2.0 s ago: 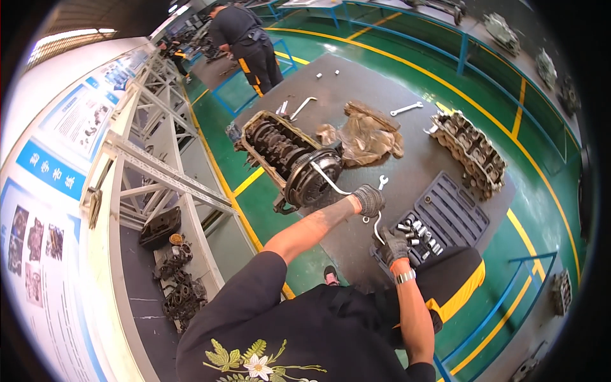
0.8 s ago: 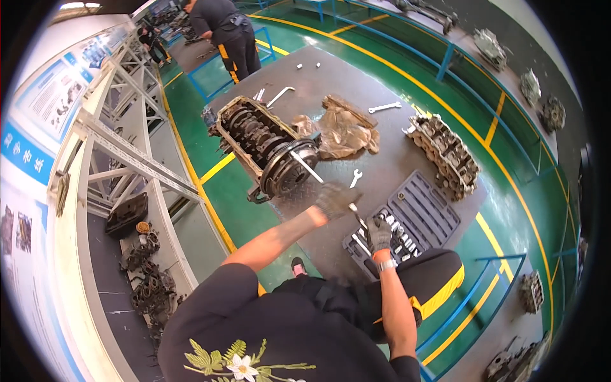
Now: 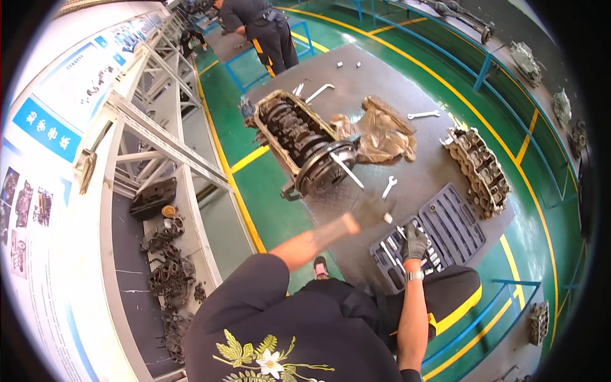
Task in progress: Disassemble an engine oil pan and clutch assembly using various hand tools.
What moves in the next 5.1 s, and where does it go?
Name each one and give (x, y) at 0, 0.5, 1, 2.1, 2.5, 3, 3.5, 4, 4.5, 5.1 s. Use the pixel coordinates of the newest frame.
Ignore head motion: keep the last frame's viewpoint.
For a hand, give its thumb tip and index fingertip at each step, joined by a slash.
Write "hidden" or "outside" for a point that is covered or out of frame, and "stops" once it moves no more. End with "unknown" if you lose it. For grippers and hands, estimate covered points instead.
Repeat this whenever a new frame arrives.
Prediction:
chrome speed handle wrench: (375, 202) (352, 220) (356, 222) (356, 218) (369, 200) (354, 220) (356, 200) (349, 205) (361, 212) (354, 235)
left hand: (385, 213)/(389, 206) (367, 229)/(371, 219) (372, 224)/(371, 220) (380, 215)/(383, 208) (378, 209)/(377, 206) (364, 227)/(365, 220) (323, 166)/(309, 143) (322, 165)/(314, 146) (331, 162)/(331, 151) (334, 218)/(337, 223)
right hand: (410, 224)/(404, 232) (396, 230)/(393, 233) (396, 230)/(393, 236) (404, 220)/(403, 229) (405, 218)/(404, 228) (393, 224)/(395, 233) (374, 230)/(369, 238) (355, 233)/(364, 231) (360, 238)/(369, 241) (349, 241)/(351, 250)

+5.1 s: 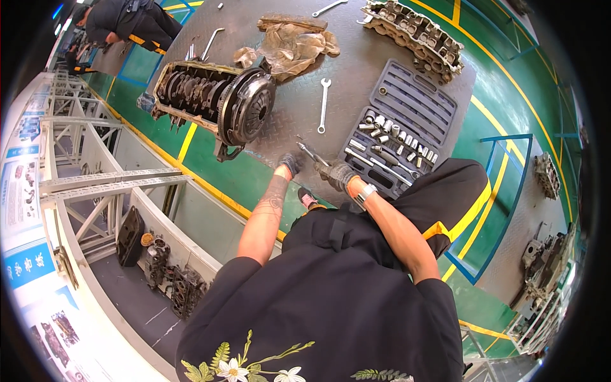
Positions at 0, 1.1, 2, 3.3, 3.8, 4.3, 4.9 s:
chrome speed handle wrench: (315, 158) (329, 79) (335, 83) (326, 105) (318, 121) (317, 102) (299, 78)
left hand: (292, 148)/(298, 151) (283, 80)/(285, 83) (325, 81)/(324, 86) (330, 95)/(332, 91) (317, 105)/(315, 112) (328, 95)/(326, 96) (326, 80)/(327, 85)
right hand: (313, 167)/(321, 175) (340, 81)/(337, 88) (357, 132)/(361, 130) (362, 116)/(364, 122) (360, 107)/(362, 115) (352, 108)/(357, 112) (351, 115)/(356, 119)

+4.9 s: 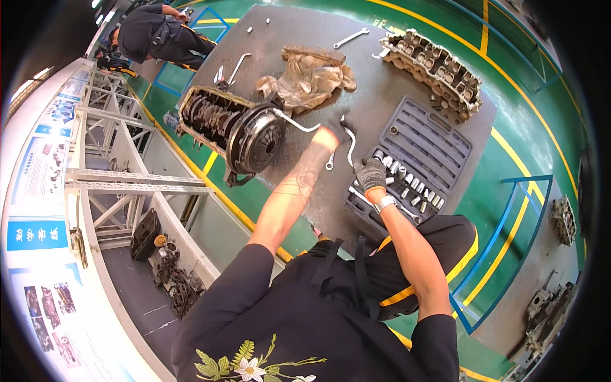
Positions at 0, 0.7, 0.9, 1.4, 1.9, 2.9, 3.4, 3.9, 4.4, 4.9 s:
chrome speed handle wrench: (334, 121) (338, 169) (346, 167) (344, 169) (362, 154) (345, 204) (344, 208) (342, 223) (319, 210) (320, 196)
round clutch pressure plate: (263, 140) (263, 140) (263, 140) (296, 134) (298, 132) (303, 128) (317, 132) stops
short steel bolt: hidden hidden hidden hidden hidden hidden hidden (336, 186) (329, 181) (322, 175)
left hand: (359, 128)/(359, 133) (335, 163)/(338, 168) (317, 142)/(300, 116) (306, 128)/(302, 115) (304, 130)/(298, 114) (319, 121)/(316, 108) (334, 142)/(339, 129) (339, 184)/(337, 188) (320, 174)/(321, 180) (307, 159)/(303, 162)
right hand: (370, 166)/(375, 171) (361, 176)/(371, 174) (368, 177)/(374, 174) (369, 179)/(375, 178) (378, 176)/(383, 175) (365, 233)/(364, 229) (354, 236)/(360, 240) (339, 255)/(345, 258) (330, 244)/(335, 252) (327, 222)/(330, 223)

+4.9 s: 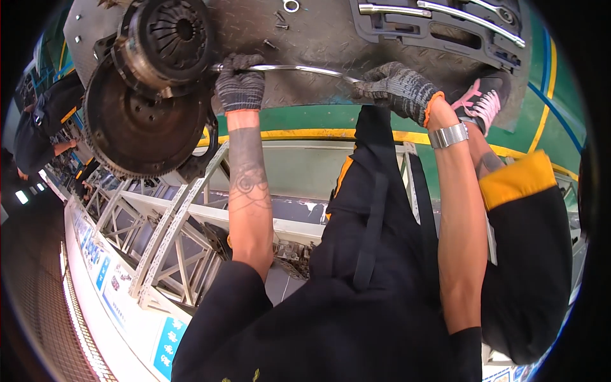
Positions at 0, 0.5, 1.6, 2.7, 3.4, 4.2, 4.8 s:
chrome speed handle wrench: (304, 69) (317, 68) (303, 38) (356, 53) (345, 62) (312, 66) (353, 74)
left hand: (227, 56)/(228, 65) (225, 66)/(224, 74) (240, 50)/(246, 53) (310, 50)/(310, 59) (296, 57)/(287, 38) (248, 102)/(261, 111) (309, 102)/(296, 99)
right hand: (360, 95)/(364, 88) (371, 92)/(361, 92) (370, 44)/(364, 44) (362, 28)/(373, 30) (341, 21)/(357, 18) (389, 78)/(392, 68) (438, 75)/(451, 59)

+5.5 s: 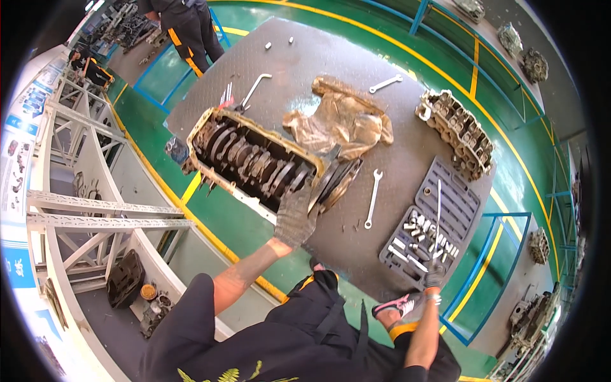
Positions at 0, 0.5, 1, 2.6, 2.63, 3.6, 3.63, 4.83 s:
chrome speed handle wrench: (439, 215) (428, 243) (428, 243) (428, 243) (428, 243) hidden hidden hidden
silver hex key: hidden hidden hidden (386, 258) (375, 255) (316, 222) (314, 220) (334, 232)
long silver hex key: hidden hidden (204, 114) (372, 212) (372, 206) hidden hidden hidden
left hand: (320, 207)/(311, 187) (321, 215)/(317, 193) (180, 125)/(182, 123) (353, 230)/(348, 233) (358, 218)/(353, 224) (314, 210)/(317, 210) (313, 209)/(315, 209) (313, 214)/(319, 214)
right hand: (432, 265)/(435, 268) (401, 248)/(400, 247) (351, 230)/(366, 223) (365, 270)/(365, 269) (363, 269)/(359, 269) (320, 226)/(314, 229) (318, 224)/(312, 227) (346, 235)/(338, 232)

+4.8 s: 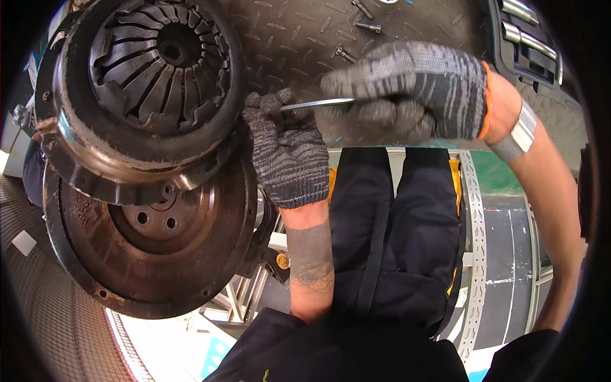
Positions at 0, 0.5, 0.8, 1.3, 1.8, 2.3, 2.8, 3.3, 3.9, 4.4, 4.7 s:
silver hex key: (317, 103) (293, 93) (283, 87) (308, 95) (290, 109) (307, 96) (314, 103) (289, 96) (300, 95) (300, 106) (313, 103)
left hand: (240, 119)/(249, 102) (233, 119)/(233, 100) (225, 117)/(227, 99) (245, 121)/(246, 98) (224, 124)/(223, 107) (244, 115)/(241, 101) (241, 120)/(240, 101) (239, 119)/(245, 103) (236, 118)/(241, 103) (238, 121)/(243, 103) (237, 125)/(236, 106)
right hand: (345, 95)/(319, 100) (341, 128)/(321, 105) (325, 96)/(308, 124) (351, 106)/(342, 121) (336, 111)/(301, 87) (345, 106)/(322, 92) (343, 112)/(318, 104) (342, 101)/(322, 76) (329, 90)/(319, 109) (349, 105)/(323, 89) (346, 132)/(338, 136)

